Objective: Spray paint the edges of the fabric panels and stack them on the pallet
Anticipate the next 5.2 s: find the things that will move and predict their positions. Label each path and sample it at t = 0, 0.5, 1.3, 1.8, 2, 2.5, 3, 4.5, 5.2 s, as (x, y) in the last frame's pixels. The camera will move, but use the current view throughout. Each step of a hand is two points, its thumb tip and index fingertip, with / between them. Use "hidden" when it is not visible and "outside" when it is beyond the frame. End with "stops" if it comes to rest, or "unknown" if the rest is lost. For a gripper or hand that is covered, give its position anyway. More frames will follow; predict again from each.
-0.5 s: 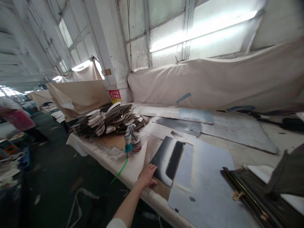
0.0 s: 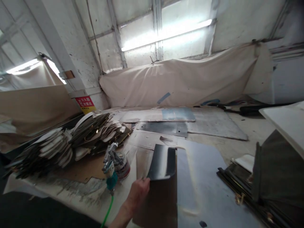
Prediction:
olive and white fabric panel: hidden (177, 164) (167, 168) (170, 168) (170, 162) (169, 174) (163, 170) (171, 168) (168, 167)
black masking sheet: (162, 162) (152, 122) (158, 123) (157, 125) (157, 125) (156, 127) (155, 126) (157, 128) (154, 128)
left hand: (146, 181)/(148, 182) (146, 111)/(147, 112) (149, 112)/(150, 114) (149, 114)/(149, 116) (148, 115)/(148, 117) (147, 118)/(148, 120) (147, 117)/(147, 120) (148, 119)/(148, 121) (145, 119)/(146, 121)

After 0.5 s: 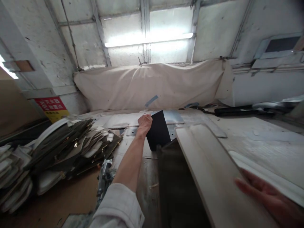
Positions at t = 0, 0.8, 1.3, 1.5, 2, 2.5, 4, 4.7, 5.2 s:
olive and white fabric panel: (199, 181) (179, 184) (182, 183) (181, 175) (182, 190) (174, 186) (179, 180) (178, 181) (175, 181)
black masking sheet: (158, 130) (165, 130) (165, 133) (165, 134) (166, 137) (164, 136) (165, 137) (163, 137) (159, 138)
left hand: (151, 117)/(151, 119) (155, 118)/(154, 120) (155, 122)/(153, 124) (154, 123)/(153, 125) (155, 127)/(154, 129) (154, 126)/(152, 128) (155, 127)/(153, 129) (152, 128)/(151, 130) (147, 129)/(146, 131)
right hand: (223, 180)/(215, 172) (192, 177)/(190, 177) (196, 179)/(191, 183) (194, 177)/(187, 183) (197, 184)/(198, 187) (190, 181)/(189, 181) (193, 180)/(194, 180) (194, 180)/(194, 173) (185, 179)/(182, 176)

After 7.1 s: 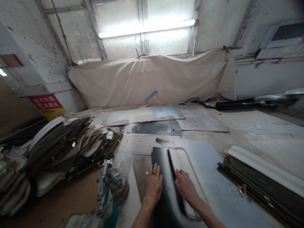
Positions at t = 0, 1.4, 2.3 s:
black masking sheet: (164, 184) (171, 191) (168, 196)
left hand: (162, 181)/(162, 172) (163, 174)/(164, 166) (161, 227)/(155, 207)
right hand: (180, 180)/(176, 174) (190, 191)/(183, 177) (194, 205)/(184, 193)

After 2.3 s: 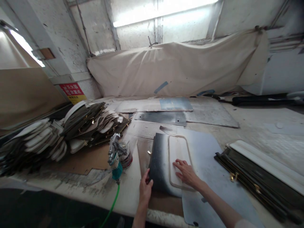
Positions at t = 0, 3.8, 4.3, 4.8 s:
paint spray gun: (119, 156) (198, 178) (192, 170) (187, 167)
left hand: (151, 181)/(149, 169) (174, 171)/(176, 162) unknown
right hand: (179, 173)/(173, 165) (188, 176)/(193, 172) (179, 163)/(179, 160) (175, 158)/(174, 157)

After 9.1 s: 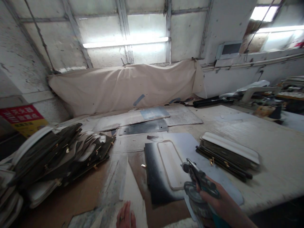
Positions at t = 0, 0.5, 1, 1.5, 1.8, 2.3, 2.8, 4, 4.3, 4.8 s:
paint spray gun: (198, 190) (212, 198) (200, 211) (199, 219) (209, 219) (220, 225) outside outside outside outside
left hand: (130, 213)/(130, 204) (131, 214)/(130, 204) (131, 215)/(129, 204) (131, 216)/(129, 205) (131, 216)/(129, 204) (131, 216)/(129, 205) (130, 218)/(129, 206) (131, 220)/(131, 207) stops
right hand: (200, 191)/(199, 192) (213, 197)/(209, 193) (203, 214)/(202, 213) (203, 223)/(203, 223) (212, 222)/(209, 218) (218, 225)/(221, 224) outside unknown

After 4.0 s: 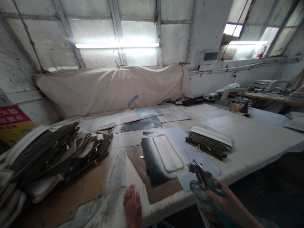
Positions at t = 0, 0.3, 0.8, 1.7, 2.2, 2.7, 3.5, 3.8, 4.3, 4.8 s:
paint spray gun: (205, 189) (208, 190) (204, 197) (221, 199) (211, 204) (213, 209) (222, 210) (215, 215) (211, 219) (221, 213)

